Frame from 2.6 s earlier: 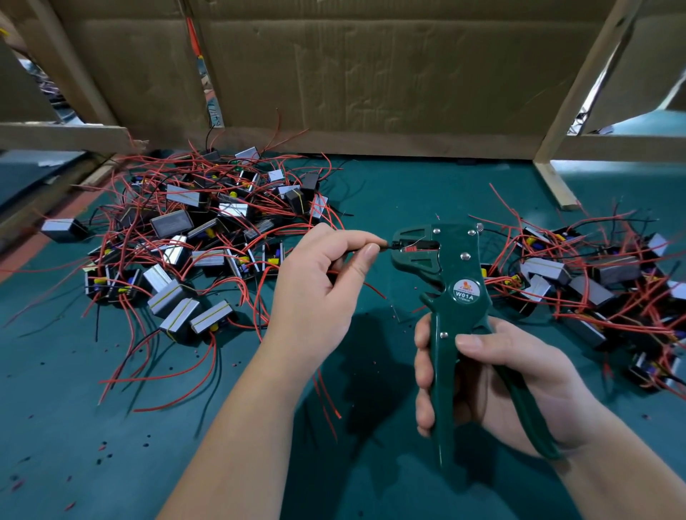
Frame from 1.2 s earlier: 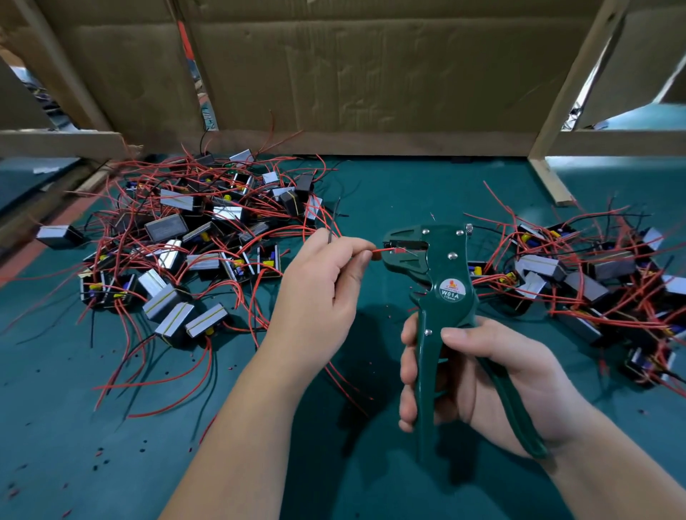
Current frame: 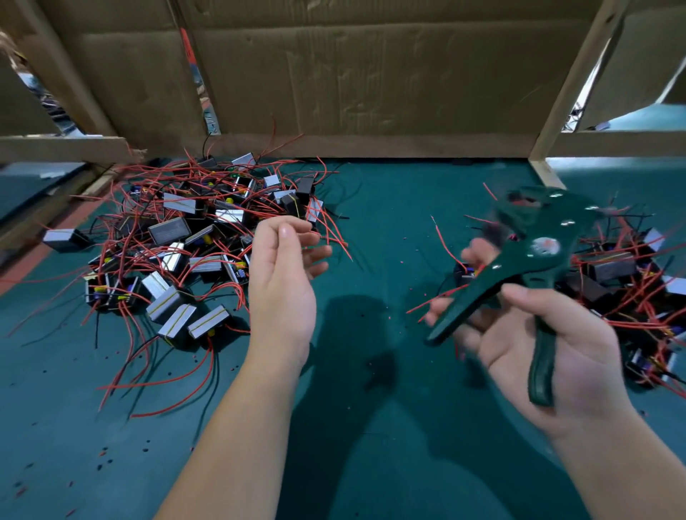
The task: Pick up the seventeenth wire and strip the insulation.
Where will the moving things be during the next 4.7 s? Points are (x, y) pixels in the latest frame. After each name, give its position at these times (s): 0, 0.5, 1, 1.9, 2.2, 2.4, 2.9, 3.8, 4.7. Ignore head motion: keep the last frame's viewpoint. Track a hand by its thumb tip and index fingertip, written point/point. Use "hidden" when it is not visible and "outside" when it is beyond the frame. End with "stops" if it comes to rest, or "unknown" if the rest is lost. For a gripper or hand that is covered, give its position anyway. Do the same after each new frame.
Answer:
green wire stripper: (531, 273) (506, 282) (479, 291) (502, 282) (471, 298) (469, 297) (467, 293) (445, 315) (460, 307)
black module with red wires: (240, 267) (240, 267) (284, 229) (432, 275) (401, 294) (402, 289) (361, 293) (319, 274) (348, 299)
left hand: (284, 228)/(310, 229) (303, 286)/(288, 273) (282, 252)/(266, 231) (313, 220)/(363, 263) (382, 264)/(393, 256) (385, 253)/(390, 254) (375, 246)/(380, 241) (362, 258)/(365, 260) (353, 243)/(366, 273)

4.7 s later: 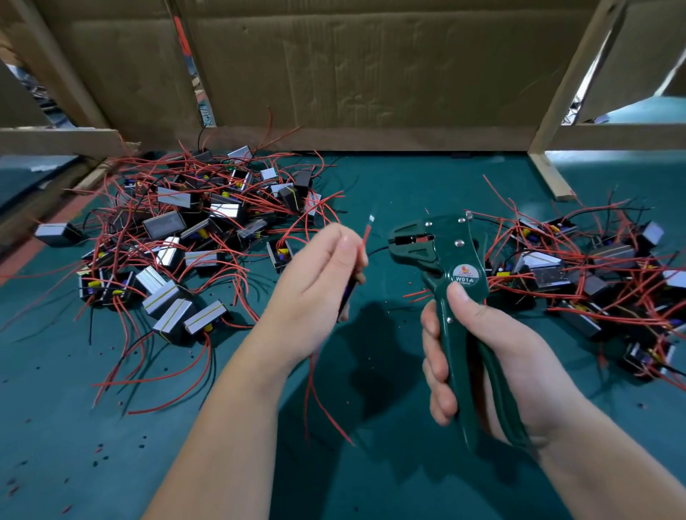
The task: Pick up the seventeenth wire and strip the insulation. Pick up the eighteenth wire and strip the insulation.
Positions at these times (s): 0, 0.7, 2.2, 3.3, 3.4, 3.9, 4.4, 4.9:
green wire stripper: (461, 300) (450, 306) (433, 308) (508, 272) (507, 272) (503, 275) (450, 298) (453, 299)
black module with red wires: (347, 293) (320, 269) (359, 282) (570, 231) stops
black module with red wires: (280, 254) (280, 254) (280, 254) (303, 259) (309, 264) (358, 307) (353, 325) (357, 326)
left hand: (352, 236)/(365, 266) (359, 248)/(366, 250) (351, 241)/(361, 232) (296, 267)/(313, 235) (321, 260)/(345, 229) (379, 249)/(374, 237) (340, 229)/(372, 232) (381, 250)/(367, 284)
right hand: (435, 293)/(424, 335) (467, 331)/(397, 334) (454, 322)/(368, 327) (495, 308)/(448, 243) (495, 308)/(448, 241) (501, 307)/(440, 242) (458, 338)/(383, 286) (455, 343)/(370, 294)

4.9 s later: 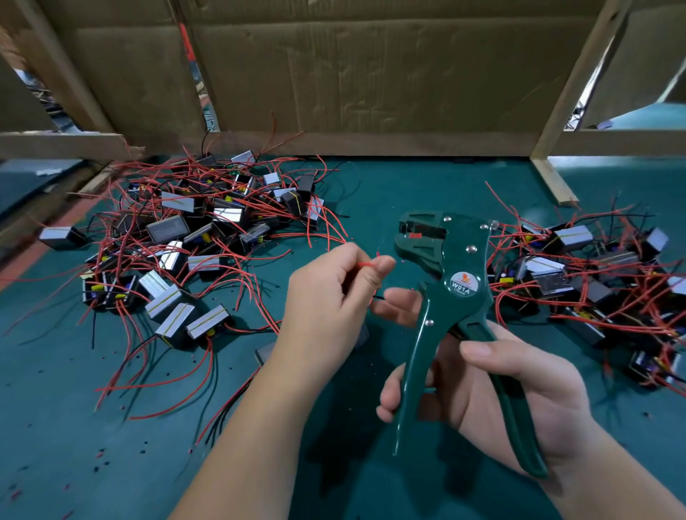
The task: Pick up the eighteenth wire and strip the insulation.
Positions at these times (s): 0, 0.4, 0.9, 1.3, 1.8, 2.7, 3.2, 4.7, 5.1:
green wire stripper: (456, 308) (466, 299) (442, 327) (449, 327) (476, 304) (440, 327) (447, 327) (458, 296) (588, 260)
black module with red wires: (359, 332) (352, 325) (343, 316) (348, 317) (366, 318) hidden hidden (389, 299) (512, 283)
left hand: (383, 256)/(369, 290) (394, 271)/(392, 282) (362, 241)/(364, 245) (369, 240)/(371, 241) (363, 242)/(383, 267) (365, 241)/(361, 268) (364, 245)/(363, 268) (281, 225)/(357, 304) (308, 238)/(329, 240)
right hand: (457, 353)/(372, 301) (459, 345)/(395, 277) (430, 367)/(364, 337) (434, 347)/(391, 350) (476, 283)/(432, 328) (434, 339)/(382, 348) (439, 329)/(399, 359) (490, 342)/(388, 282) (512, 307)/(524, 254)

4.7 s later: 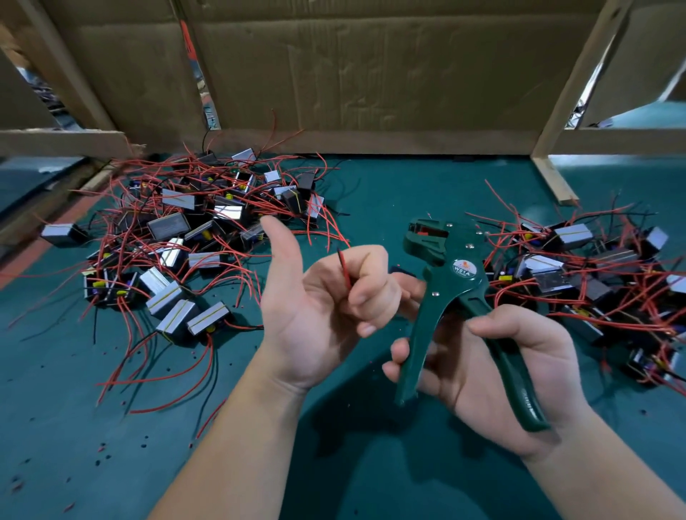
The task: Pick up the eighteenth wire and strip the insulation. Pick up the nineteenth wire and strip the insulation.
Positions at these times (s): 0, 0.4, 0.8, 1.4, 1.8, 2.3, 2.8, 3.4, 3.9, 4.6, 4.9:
green wire stripper: (456, 293) (585, 257) (545, 266) (525, 270) (517, 272) (482, 286) (471, 291) (479, 288) (477, 288) (445, 315) (451, 317)
black module with red wires: (386, 295) (501, 280) (639, 263) stops
black module with red wires: hidden hidden hidden hidden (347, 265) (341, 269) (349, 266) (348, 306) (350, 301) (335, 292) (338, 296)
left hand: (280, 221)/(354, 300) (308, 236)/(329, 237) (292, 277)/(281, 247) (289, 325)/(295, 286) (347, 244)/(327, 195) (332, 228)/(340, 213) (374, 268)/(355, 206) (394, 288)/(391, 309) (373, 250)/(377, 267) (358, 232)/(362, 240) (362, 233)/(365, 245)
right hand: (486, 338)/(386, 279) (510, 304)/(521, 251) (503, 307)/(465, 246) (498, 315)/(475, 219) (504, 315)/(460, 228) (496, 342)/(419, 246) (491, 332)/(407, 260) (500, 336)/(410, 275) (507, 336)/(404, 290) (427, 361)/(375, 313) (429, 356)/(387, 323)

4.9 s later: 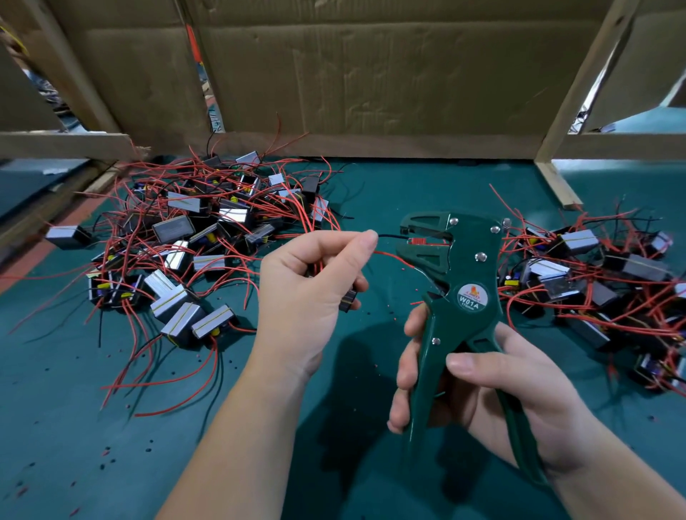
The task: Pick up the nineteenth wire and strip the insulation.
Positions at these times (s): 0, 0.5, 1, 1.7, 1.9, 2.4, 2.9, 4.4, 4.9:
green wire stripper: (462, 321) (469, 321) (469, 323) (469, 323) (472, 323) (489, 300) (450, 322) (453, 329) (449, 329)
black module with red wires: (346, 299) (350, 300) (348, 301) (349, 299) (349, 299) (361, 308) (339, 289) (323, 270) (324, 268)
left hand: (371, 236)/(374, 248) (374, 238)/(381, 249) (373, 240)/(377, 250) (374, 240)/(378, 250) (373, 238)/(377, 250) (392, 254)/(393, 265) (348, 227)/(359, 249) (360, 234)/(365, 252) (378, 238)/(378, 242)
right hand: (441, 361)/(397, 327) (454, 339)/(410, 336) (458, 324)/(413, 341) (462, 325)/(412, 342) (463, 323)/(413, 343) (500, 282)/(434, 305) (446, 353)/(392, 332) (443, 341)/(401, 347) (446, 332)/(397, 346)

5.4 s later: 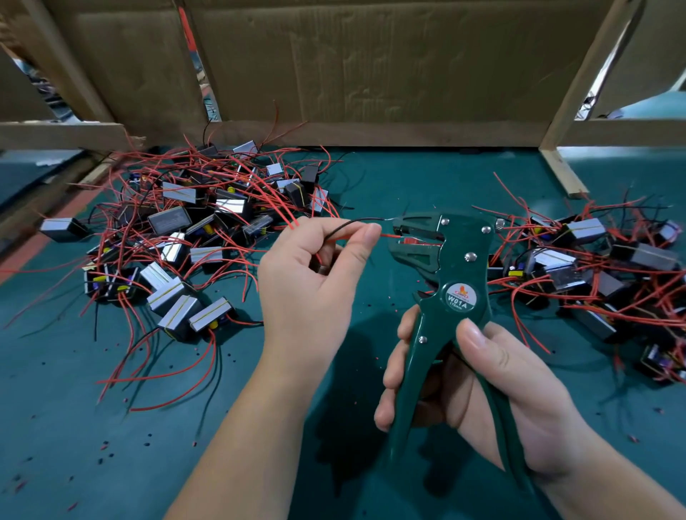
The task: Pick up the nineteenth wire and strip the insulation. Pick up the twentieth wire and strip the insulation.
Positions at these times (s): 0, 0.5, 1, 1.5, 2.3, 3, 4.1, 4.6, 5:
green wire stripper: (451, 321) (452, 322) (460, 323) (463, 324) (464, 298) (563, 267) (508, 277) (511, 278) (506, 282)
black module with red wires: (324, 259) (327, 262) (330, 260) (327, 264) (405, 303) hidden hidden hidden hidden
black module with red wires: (210, 315) (210, 315) (210, 315) (210, 315) (210, 315) (210, 315) hidden hidden (356, 311)
left hand: (371, 221)/(372, 224) (374, 221)/(378, 227) (376, 219)/(380, 231) (365, 220)/(372, 232) (399, 248)/(409, 278) (307, 265)/(279, 229) (393, 274)/(417, 325) (392, 274)/(388, 286) (340, 301)/(358, 254)
right hand: (450, 330)/(388, 334) (446, 324)/(391, 336) (457, 319)/(400, 344) (462, 319)/(406, 354) (493, 274)/(391, 274) (549, 249)/(486, 255) (544, 272)/(440, 237) (528, 288)/(450, 241) (520, 295)/(444, 244)

